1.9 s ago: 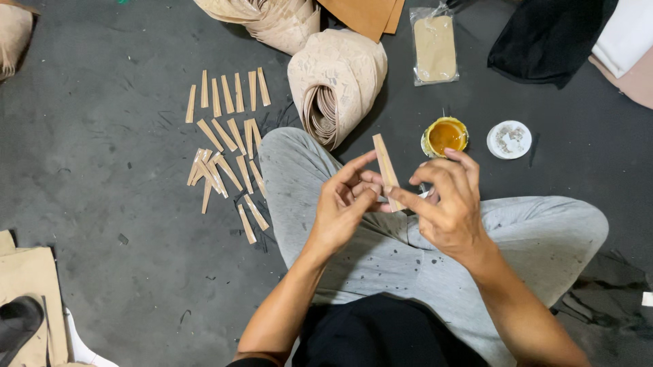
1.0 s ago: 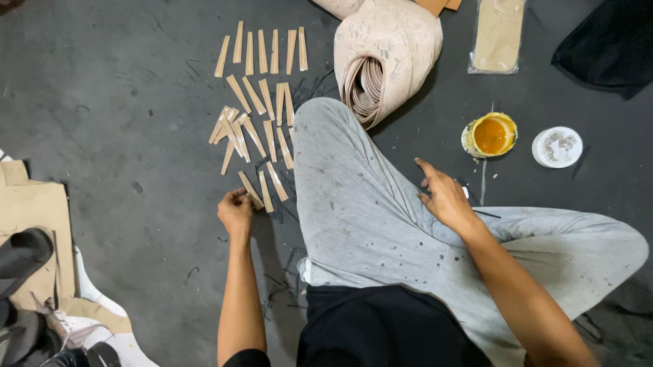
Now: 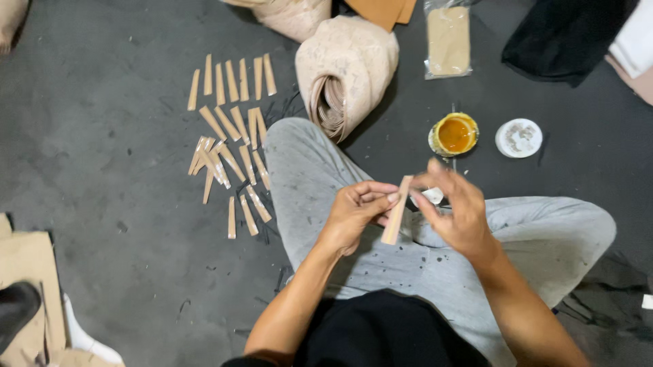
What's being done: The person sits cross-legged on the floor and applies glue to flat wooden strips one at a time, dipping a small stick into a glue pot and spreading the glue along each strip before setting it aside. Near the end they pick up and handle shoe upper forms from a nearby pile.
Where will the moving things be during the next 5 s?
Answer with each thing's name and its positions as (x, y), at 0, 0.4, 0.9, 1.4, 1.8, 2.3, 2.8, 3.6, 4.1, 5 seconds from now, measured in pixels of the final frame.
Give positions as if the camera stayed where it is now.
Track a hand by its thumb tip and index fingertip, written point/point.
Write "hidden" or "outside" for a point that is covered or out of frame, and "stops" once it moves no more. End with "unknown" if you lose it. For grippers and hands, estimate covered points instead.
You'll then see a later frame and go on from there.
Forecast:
tapered tan strip: (397, 210) (391, 201) (407, 191) (397, 178) (411, 189) (391, 175) (213, 191) (220, 217) stops
round white lid: (518, 138) (518, 138) (518, 138) (518, 138) (518, 138) (518, 138) (518, 138) (517, 137) (511, 126) (461, 135)
left hand: (391, 195)/(395, 188) (384, 197)/(388, 182) (404, 190)/(405, 165) (390, 177)/(389, 152) (403, 191)/(405, 165) (380, 172)/(382, 150) (205, 191)/(203, 186) (312, 178)/(310, 148) (440, 160)/(434, 105) (443, 152)/(441, 107)
right hand: (418, 191)/(436, 156) (469, 157)/(452, 138) (448, 185)/(432, 161) (439, 224)/(412, 221) (448, 186)/(415, 162) (434, 214)/(405, 213) (448, 187)/(435, 163) (499, 153)/(522, 119) (487, 132)/(556, 95) (446, 150)/(475, 118)

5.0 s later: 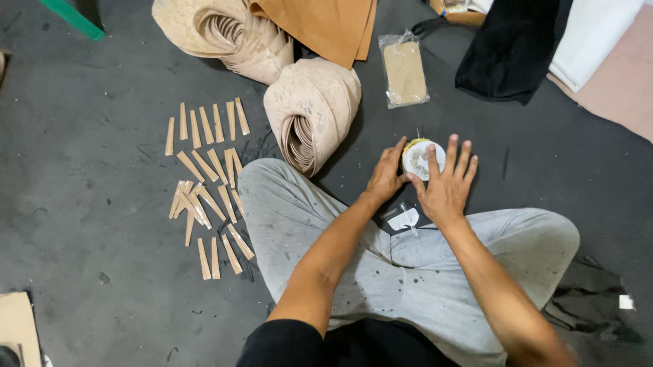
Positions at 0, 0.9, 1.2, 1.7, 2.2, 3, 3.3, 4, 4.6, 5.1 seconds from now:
stack of beige shoe uppers: (312, 112) (312, 112) (312, 112) (312, 112) (312, 112) (312, 112) (312, 112) (312, 112) (312, 112) (316, 97)
left hand: (411, 176)/(404, 135) (410, 175)/(409, 138) (412, 177)/(409, 138) (418, 190)/(421, 161) (465, 311)/(454, 221) (413, 298)/(406, 187) (444, 305)/(442, 216) (487, 275)/(473, 203) (319, 187)/(303, 153) (333, 138)/(321, 105)
right hand: (411, 176)/(433, 145) (411, 180)/(415, 167) (412, 181)/(417, 167) (425, 195)/(447, 145) (499, 258)/(493, 166) (453, 256)/(414, 194) outside/(454, 247) (488, 309)/(492, 196) (358, 158)/(385, 122) (332, 150)/(365, 108)

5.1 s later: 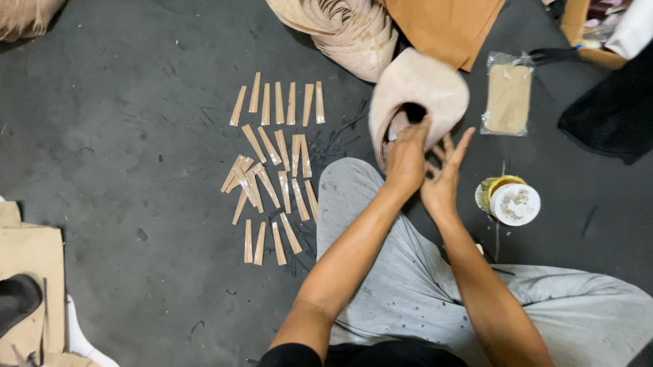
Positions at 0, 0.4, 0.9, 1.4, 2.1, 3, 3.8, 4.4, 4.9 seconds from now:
tapered tan strip: (319, 102) (319, 102) (319, 102) (319, 102) (319, 102) (320, 97) (486, 174) (512, 201) (472, 144)
stack of beige shoe uppers: (416, 105) (423, 100) (426, 116) (429, 117) (430, 117) (432, 113) (441, 118) (435, 119) (448, 124)
left hand: (425, 155)/(425, 117) (436, 140)/(431, 136) (300, 177)/(303, 150) (300, 182)/(303, 161) (312, 163)/(308, 162) (330, 114)/(325, 114) (450, 191)/(447, 177) (434, 169)/(433, 149) (428, 170)/(430, 165)
right hand: (417, 166)/(474, 134) (431, 159)/(487, 135) (440, 169)/(488, 136) (449, 169)/(495, 137) (448, 167)/(492, 134) (458, 160)/(499, 133) (477, 180)/(507, 150) (502, 226)/(523, 184) (462, 158)/(486, 129)

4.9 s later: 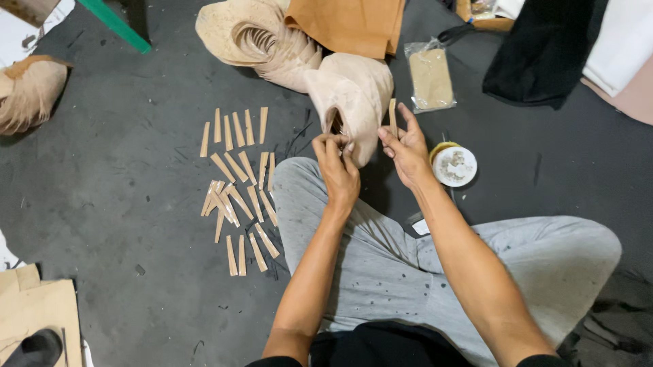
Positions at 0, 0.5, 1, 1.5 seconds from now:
tapered tan strip: (393, 120) (406, 117) (411, 154) (419, 196)
beige shoe upper: hidden (301, 143) (327, 203) (327, 201)
beige shoe upper: hidden (286, 72) (305, 136) (305, 136)
left hand: (346, 147)/(344, 141) (289, 165)/(282, 159) (316, 242)/(330, 219) (315, 239)/(295, 216)
right hand: (380, 132)/(400, 105) (387, 127)/(412, 109) (414, 163)/(409, 149) (423, 202)/(425, 184)

